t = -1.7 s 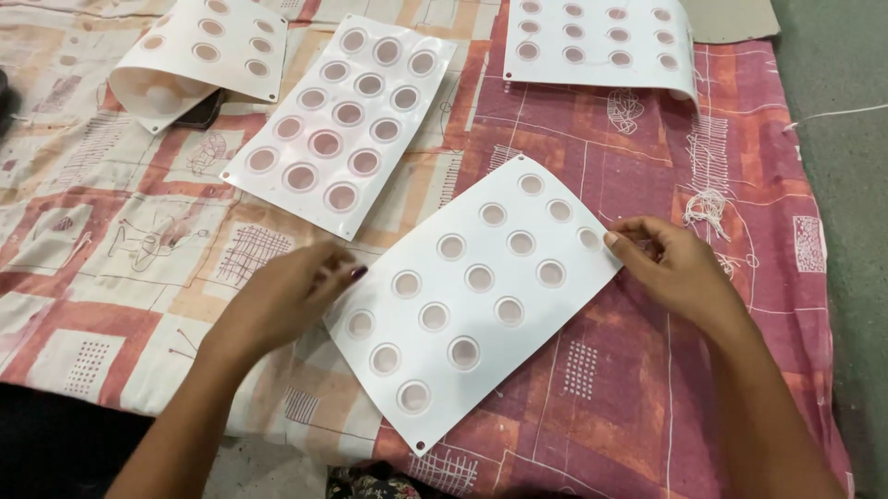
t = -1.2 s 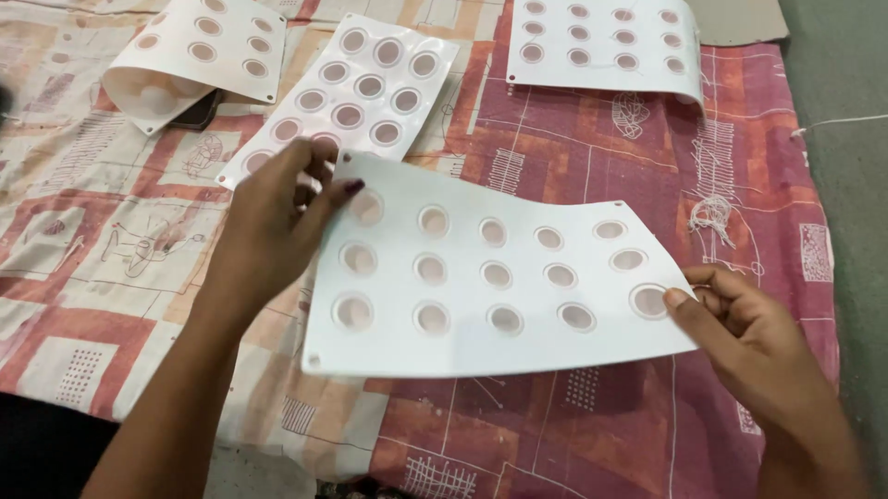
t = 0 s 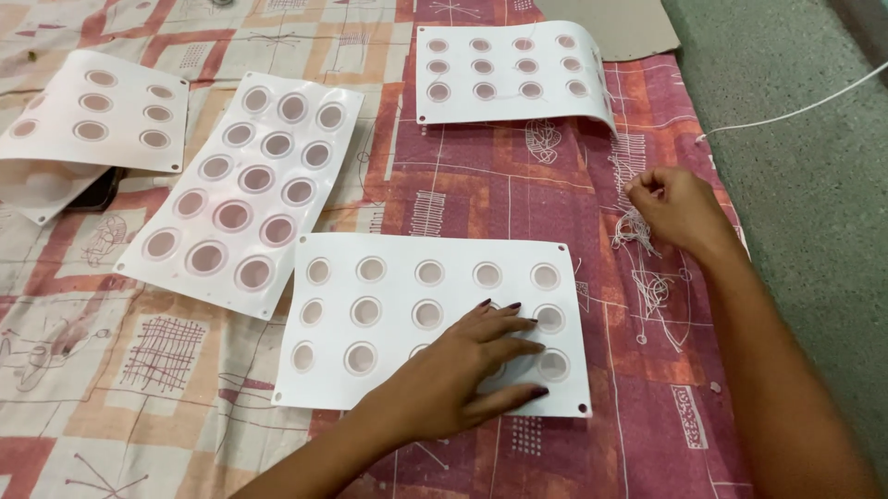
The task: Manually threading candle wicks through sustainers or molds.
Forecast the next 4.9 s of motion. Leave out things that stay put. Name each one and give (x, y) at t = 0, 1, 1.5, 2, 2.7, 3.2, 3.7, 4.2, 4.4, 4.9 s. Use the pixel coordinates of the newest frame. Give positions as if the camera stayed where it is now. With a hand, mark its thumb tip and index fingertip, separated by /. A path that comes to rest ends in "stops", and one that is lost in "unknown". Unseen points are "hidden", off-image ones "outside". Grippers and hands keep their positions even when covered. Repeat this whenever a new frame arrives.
long metal needle: hidden (496, 290) (509, 291) (541, 305) (491, 308) stops
short white cotton wick: (633, 211) (477, 293) (480, 294) (488, 290) (489, 299) (490, 302) stops
left hand: (534, 393)/(539, 348) (466, 296)/(473, 291) (484, 310)/(489, 283) (467, 293)/(485, 285) (460, 288)/(478, 284) (464, 288)/(482, 287) stops
right hand: (628, 189)/(635, 197) (496, 306)/(494, 290) (505, 297)/(501, 292) (593, 281)/(556, 290) (505, 317)/(507, 305) (501, 323)/(504, 310) (499, 323)/(503, 312) stops

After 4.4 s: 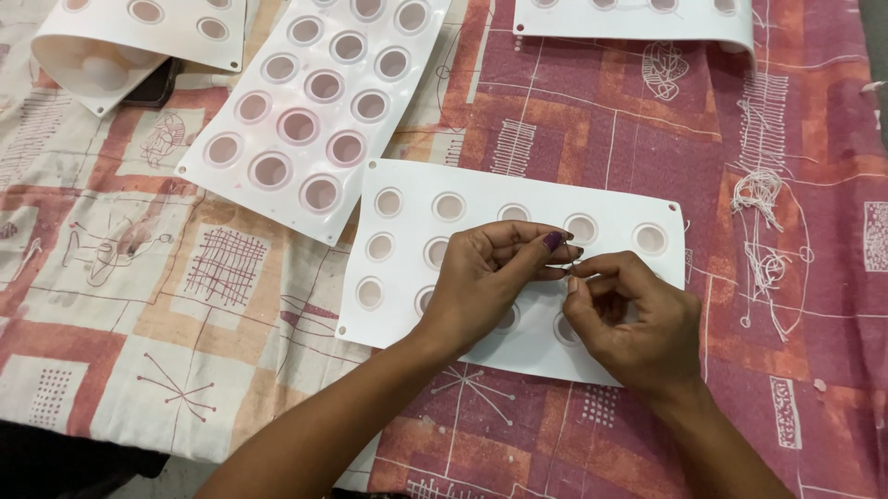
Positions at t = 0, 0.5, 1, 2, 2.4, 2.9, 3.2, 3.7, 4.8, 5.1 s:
long metal needle: (572, 270) (572, 271) (574, 271) (574, 272) (572, 266) (573, 260) (573, 256) (572, 261) (581, 248) (779, 325)
short white cotton wick: (570, 261) (569, 263) (571, 264) (573, 263) (575, 264) (588, 274) (588, 273) (584, 274) (606, 267) (615, 303)
left hand: (548, 242)/(566, 241) (549, 243)/(564, 242) (549, 243)/(565, 245) (550, 246)/(567, 244) (550, 245)/(565, 244) (541, 236)/(556, 209) (544, 243)/(550, 218) (550, 249)/(562, 237) (538, 242)/(549, 225) (588, 395)/(598, 305)
right hand: (575, 283)/(580, 272) (575, 284)/(580, 276) (576, 284)/(580, 277) (576, 284)/(580, 282) (574, 282)/(580, 282) (575, 280)/(580, 272) (576, 279)/(582, 266) (573, 279)/(579, 270) (593, 274)/(595, 265) (798, 333)/(803, 310)

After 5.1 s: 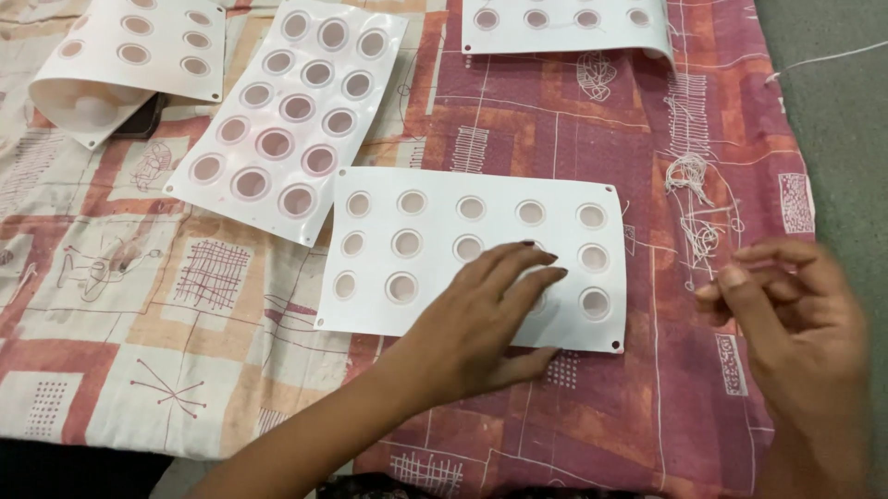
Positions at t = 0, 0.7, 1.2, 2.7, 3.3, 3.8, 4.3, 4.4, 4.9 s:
long metal needle: (712, 272) (630, 291) (580, 303) hidden (587, 235) (592, 224) stops
short white cotton wick: (574, 267) (595, 331) (612, 381) hidden (578, 303) (583, 266) (588, 261) stops
left hand: (553, 347)/(555, 265) (536, 253)/(557, 253) (528, 253)/(550, 242) (567, 308)/(596, 290) (539, 287)/(574, 262) (540, 290)/(573, 270) (544, 292)/(575, 271) (548, 293)/(577, 271) (542, 296)/(584, 269)
right hand: (727, 276)/(731, 257) (652, 320)/(638, 303) (593, 324)/(585, 315) (590, 288)/(581, 283) (587, 204)/(576, 225) (598, 187)/(587, 202) stops

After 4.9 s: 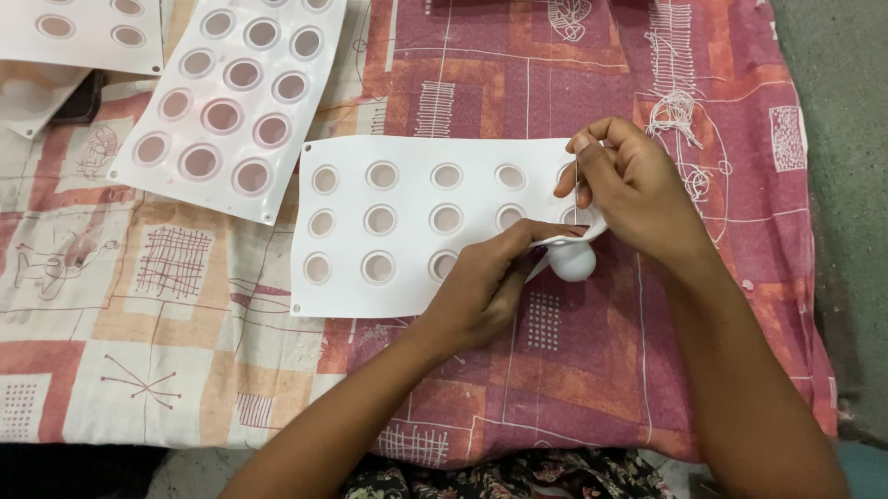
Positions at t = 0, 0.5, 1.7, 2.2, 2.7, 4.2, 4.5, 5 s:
long metal needle: (576, 180) (581, 181) (563, 195) (563, 195) (563, 195) (548, 223) (540, 219) (600, 237)
short white cotton wick: (574, 220) (578, 219) (585, 278) (585, 277) (588, 280) hidden hidden (575, 262)
left hand: (527, 261)/(569, 229) (517, 266)/(562, 231) (536, 243)/(545, 222) (537, 250)/(546, 221) (539, 249)/(546, 223) (566, 319)/(589, 309) (568, 318)/(586, 308) (563, 290)/(568, 260)
right hand: (580, 141)/(568, 152) (580, 136)/(575, 148) (586, 296)/(597, 274) (587, 282)/(599, 272) (589, 285)/(601, 276) (566, 262)/(571, 232) (557, 251)/(572, 230) (593, 238)/(588, 241)

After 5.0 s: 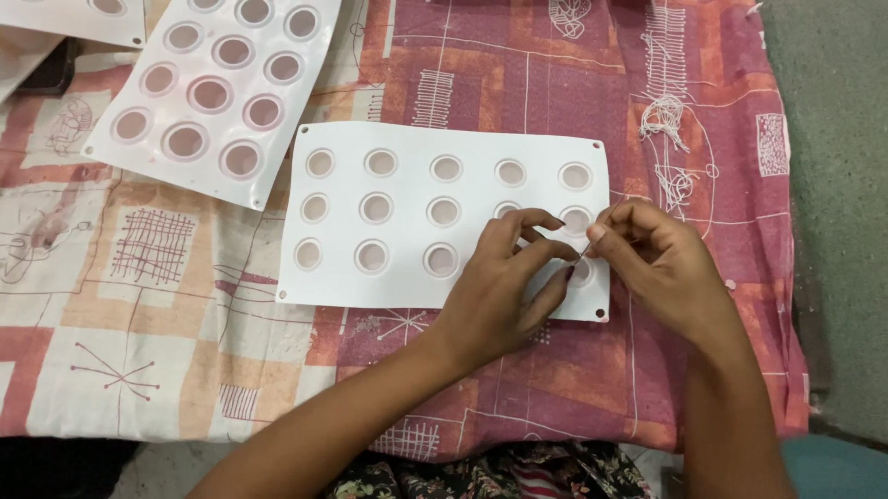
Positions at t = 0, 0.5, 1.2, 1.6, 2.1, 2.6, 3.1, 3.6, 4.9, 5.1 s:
long metal needle: (601, 233) (639, 220) (690, 221) (647, 229) (676, 173) (699, 130) (717, 96) (717, 98) (570, 137) (554, 149)
short white cotton wick: (581, 255) (597, 263) (605, 268) (605, 268) (586, 256) hidden hidden hidden hidden hidden
short white cotton wick: hidden hidden hidden hidden hidden hidden hidden (671, 109) (517, 139) (494, 154)
left hand: (564, 284)/(570, 255) (566, 279)/(575, 264) (550, 251)/(566, 218) (538, 215)/(559, 207) (538, 224)/(554, 208) (582, 312)/(590, 249) (668, 93)/(671, 84) (658, 96)/(660, 93) (511, 144)/(504, 144) (482, 160)/(478, 159)
right hand: (593, 234)/(587, 237) (618, 231)/(608, 241) (692, 208)/(682, 219) (618, 255)/(611, 252) (578, 263)/(596, 250) (641, 261)/(649, 247) (722, 93)/(720, 101) (713, 99)/(711, 101) (547, 177)/(545, 153) (531, 179)/(526, 170)

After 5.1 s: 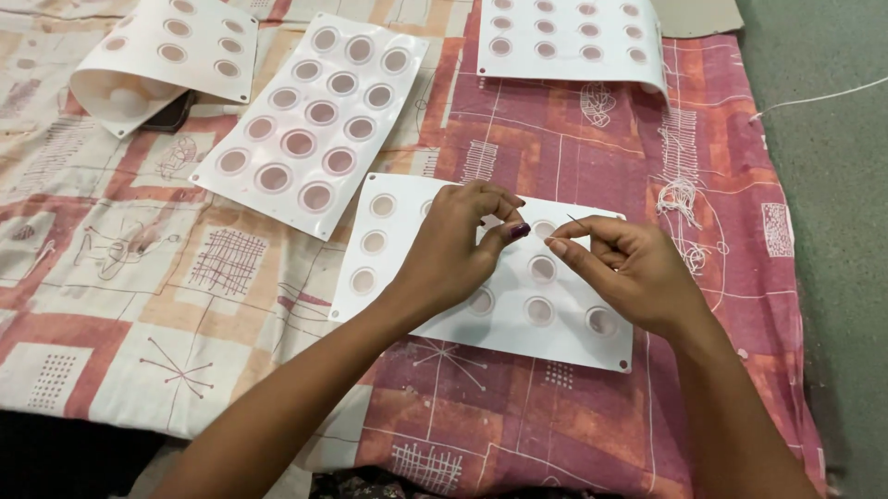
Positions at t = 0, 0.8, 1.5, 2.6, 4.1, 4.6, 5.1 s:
long metal needle: (581, 227) (541, 249) (563, 226) (543, 235) (541, 244) stops
short white cotton wick: (530, 226) (522, 268) (519, 249) (527, 216) (528, 225) stops
left hand: (519, 230)/(515, 229) (518, 252)/(529, 244) (512, 221)/(527, 225) (517, 220)/(527, 226) (518, 229)/(527, 235) stops
right hand: (559, 251)/(554, 244) (542, 263)/(540, 248) (586, 240)/(580, 231) (549, 245)/(555, 253) (546, 260)/(554, 265) stops

